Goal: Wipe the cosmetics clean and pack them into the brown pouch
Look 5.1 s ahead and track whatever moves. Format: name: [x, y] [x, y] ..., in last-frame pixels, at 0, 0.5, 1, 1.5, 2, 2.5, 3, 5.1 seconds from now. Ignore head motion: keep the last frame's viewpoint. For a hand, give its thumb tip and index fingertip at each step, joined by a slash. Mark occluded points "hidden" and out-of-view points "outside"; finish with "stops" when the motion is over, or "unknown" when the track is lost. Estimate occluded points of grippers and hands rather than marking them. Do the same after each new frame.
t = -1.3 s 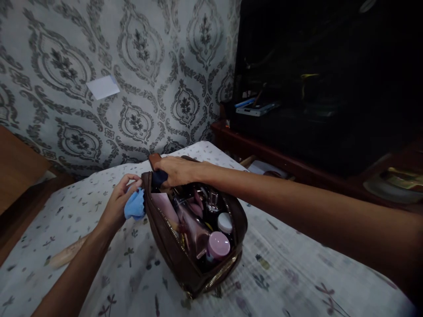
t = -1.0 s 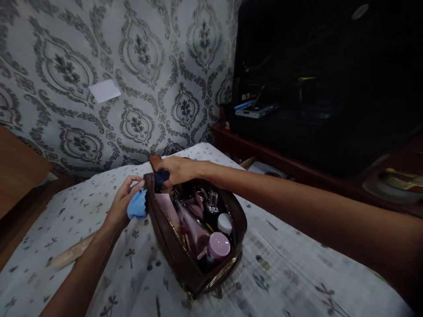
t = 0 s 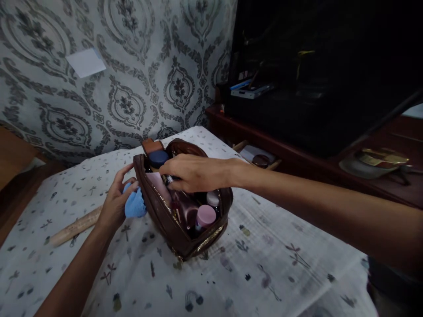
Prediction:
shiny pink tube: [185, 206] [185, 206] [185, 206] [185, 206] [185, 206] [185, 206] [185, 206] [179, 182]
right hand: [170, 183]/[168, 185] [160, 182]/[153, 179] [161, 181]/[157, 177] [159, 167]/[153, 159] [160, 171]/[153, 156] [174, 167]/[171, 168] [179, 171]/[174, 172] [187, 208]/[194, 221]

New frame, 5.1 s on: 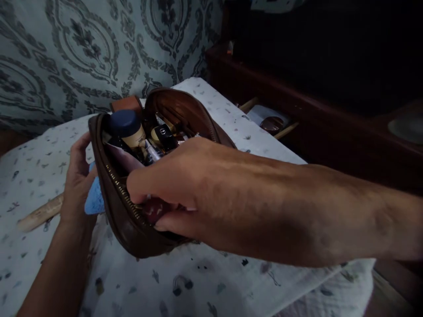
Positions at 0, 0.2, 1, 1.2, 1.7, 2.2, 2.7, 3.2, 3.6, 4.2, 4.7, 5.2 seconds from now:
blue wiping cloth: hidden hidden [106, 192] [105, 192] [105, 188] [105, 190] [106, 191] [105, 190] [106, 192] [105, 189] [105, 191] [100, 215]
shiny pink tube: [152, 158] [156, 164] [159, 168] [159, 169] [161, 176] [149, 162] [145, 155] [144, 153] [150, 161] [149, 161] [160, 179] [160, 179]
right hand: [163, 204]/[171, 235] [172, 215]/[166, 243] [175, 229]/[192, 234] [174, 228]/[187, 228] [171, 183]/[164, 191] [161, 177]/[150, 152] [153, 175]/[154, 162] [152, 171]/[142, 146] [155, 174]/[148, 155] [162, 174]/[152, 164] [171, 157]/[154, 162] [237, 212]/[204, 194]

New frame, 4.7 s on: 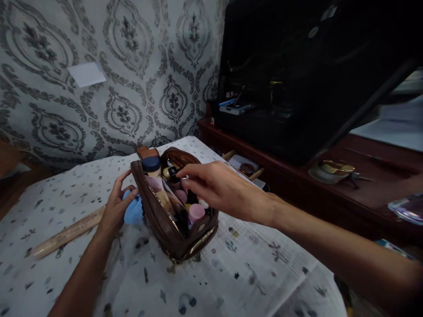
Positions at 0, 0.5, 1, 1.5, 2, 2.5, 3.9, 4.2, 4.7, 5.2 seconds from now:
blue wiping cloth: [133, 210] [127, 229] [135, 257] [124, 256] [127, 256] [128, 257] hidden [61, 250] [58, 298] [66, 310]
beige cosmetic tube: [70, 232] [70, 232] [70, 232] [70, 232] [70, 232] [70, 232] [80, 227] [79, 245] [82, 280] [92, 289]
left hand: [139, 187]/[130, 171] [130, 205]/[126, 193] [140, 262]/[143, 242] [125, 252]/[122, 256] [129, 252]/[131, 250] [129, 256]/[129, 254] [56, 244]/[71, 232] [48, 256]/[66, 237] [74, 289]/[87, 267] [79, 301]/[88, 285]
right hand: [187, 183]/[177, 186] [214, 202]/[202, 199] [186, 289]/[170, 286] outside/[118, 310] [124, 301]/[115, 295] [124, 301]/[115, 298] [125, 297]/[121, 300] [125, 298]/[120, 303] [94, 301]/[81, 269] [87, 308]/[91, 275]

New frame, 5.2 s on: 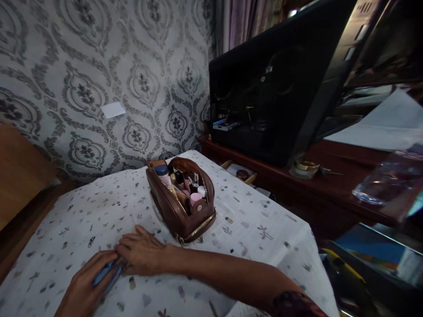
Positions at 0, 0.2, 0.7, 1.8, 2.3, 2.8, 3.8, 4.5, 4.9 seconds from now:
blue wiping cloth: [106, 274] [97, 268] [109, 259] [108, 252] [102, 259] [98, 260] [101, 260] [105, 261] [103, 258]
beige cosmetic tube: [122, 262] [114, 273] [131, 258] [130, 252] [123, 258] [121, 258] [133, 271] [134, 280] [131, 279]
left hand: [115, 268]/[118, 260] [108, 257]/[108, 252] [111, 249]/[116, 242] [112, 254]/[119, 232] [105, 258]/[114, 243] [103, 254]/[111, 247] [104, 244]/[116, 244] [109, 243]/[115, 252] [100, 238]/[117, 241]
right hand: [118, 277]/[120, 254] [121, 279]/[128, 259] [134, 268]/[140, 253] unknown

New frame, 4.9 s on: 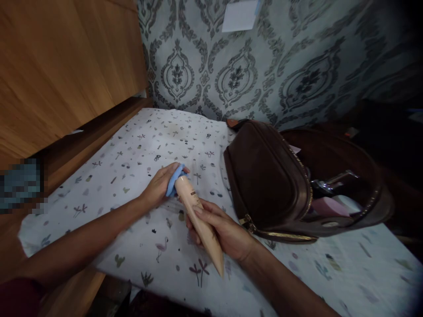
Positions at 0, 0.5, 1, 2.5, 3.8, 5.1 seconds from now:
blue wiping cloth: [174, 180] [192, 191] [190, 197] [183, 191] [229, 268] [173, 186]
beige cosmetic tube: [200, 222] [197, 221] [201, 210] [193, 197] [181, 188] [187, 192]
left hand: [181, 161]/[187, 174] [205, 194]/[203, 186] [208, 205]/[207, 183] [190, 189]/[186, 189] [223, 241]/[241, 254] [182, 194]/[182, 182]
right hand: [192, 209]/[187, 209] [202, 193]/[184, 195] [210, 196]/[182, 205] [198, 209]/[197, 198] [202, 202]/[201, 195] [200, 202]/[202, 196]

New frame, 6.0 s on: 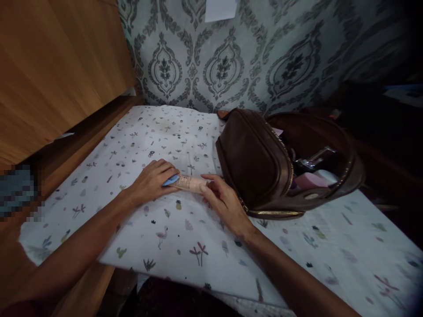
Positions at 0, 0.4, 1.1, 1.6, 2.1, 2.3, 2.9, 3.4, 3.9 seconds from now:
blue wiping cloth: [171, 180] [172, 182] [178, 181] [158, 180] [160, 184] [165, 182] [170, 190] [152, 192] [191, 206]
beige cosmetic tube: [186, 183] [188, 183] [189, 187] [181, 185] [183, 184] [184, 183] [184, 187] [175, 188] [151, 191]
left hand: [181, 188]/[178, 175] [182, 189]/[179, 177] [183, 183]/[180, 180] [167, 188]/[173, 177] [168, 184]/[168, 173] [174, 186]/[175, 171] [176, 192]/[175, 180] [149, 186]/[157, 181] [200, 210]/[201, 183]
right hand: [200, 186]/[198, 180] [198, 188]/[203, 190] [197, 198]/[194, 184] [196, 196]/[196, 184] [198, 185]/[199, 186] [199, 184]/[201, 184] [192, 196]/[193, 187] [191, 195]/[192, 186] [189, 202]/[189, 189]

